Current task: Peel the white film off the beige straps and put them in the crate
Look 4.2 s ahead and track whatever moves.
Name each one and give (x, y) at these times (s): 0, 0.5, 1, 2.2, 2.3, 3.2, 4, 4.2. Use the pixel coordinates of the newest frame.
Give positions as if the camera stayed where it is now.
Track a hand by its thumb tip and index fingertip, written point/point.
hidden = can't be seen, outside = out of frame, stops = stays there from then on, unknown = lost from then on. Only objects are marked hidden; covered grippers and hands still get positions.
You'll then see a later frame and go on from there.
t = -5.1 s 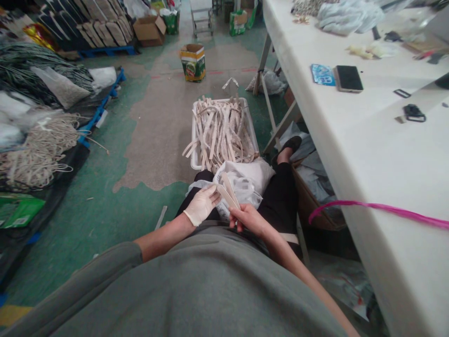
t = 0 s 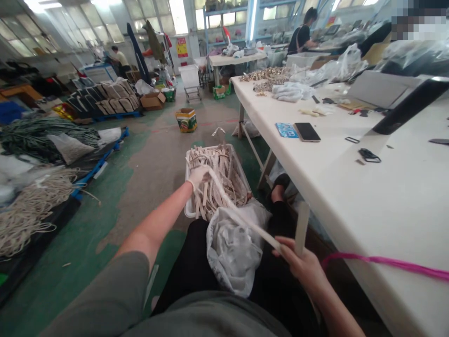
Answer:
beige strap: (301, 234) (291, 239) (292, 246) (311, 218) (315, 218) (251, 227) (245, 234) (244, 234)
white film strip: hidden hidden hidden (255, 234) (250, 232) (228, 263) (231, 256) (229, 251)
left hand: (208, 168)/(210, 172) (219, 208)/(220, 211) unknown
right hand: (278, 243)/(272, 240) (276, 244)/(270, 245) (280, 252)/(272, 250) (290, 206)/(287, 212) (296, 206)/(293, 212) (237, 241)/(236, 245) (244, 242)/(244, 242) (247, 241)/(246, 240)

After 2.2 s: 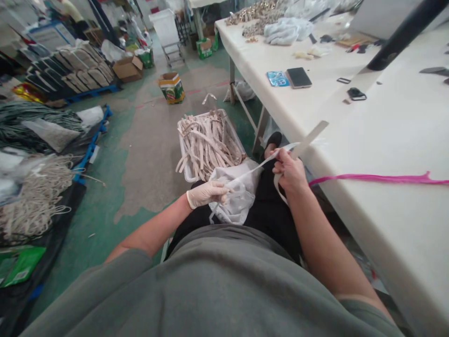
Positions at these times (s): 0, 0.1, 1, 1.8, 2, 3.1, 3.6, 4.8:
beige strap: (295, 153) (299, 154) (244, 173) (239, 181) (239, 181) (241, 192) (227, 195) (212, 192)
white film strip: (247, 174) (243, 175) (227, 204) (228, 197) (227, 195) (113, 162) hidden hidden
left hand: (229, 191)/(232, 193) (221, 190)/(223, 193) (234, 198)/(234, 196) (238, 206)/(234, 203) (236, 200)/(233, 199) (126, 158)/(133, 161) (204, 173)/(205, 179) (211, 189)/(215, 191)
right hand: (277, 145)/(275, 154) (282, 146)/(280, 154) (232, 185)/(232, 190) (239, 186)/(239, 187) (242, 186)/(241, 186) (240, 199)/(241, 214) (228, 204)/(236, 220) (226, 194)/(221, 182)

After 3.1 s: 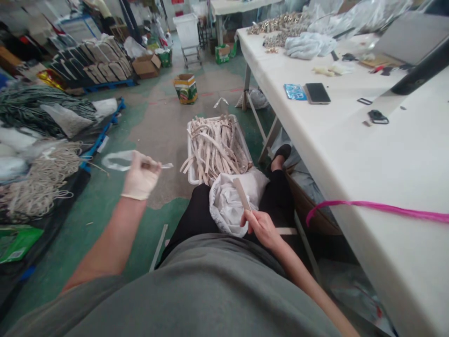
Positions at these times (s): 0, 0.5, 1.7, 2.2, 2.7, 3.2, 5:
beige strap: (246, 204) (231, 205) (216, 200) (219, 199) (230, 197) (228, 197) (262, 196)
left hand: (135, 155)/(141, 159) (210, 179)/(211, 185) (215, 196)/(219, 198) (217, 191)/(221, 194) (217, 189)/(221, 191) (218, 190)/(224, 192) (244, 215)/(242, 220)
right hand: (245, 211)/(243, 227) (232, 215)/(237, 233) (231, 204)/(227, 191) (232, 199)/(230, 185) (238, 201)/(238, 187) (239, 206)/(235, 204) (296, 181)/(289, 178)

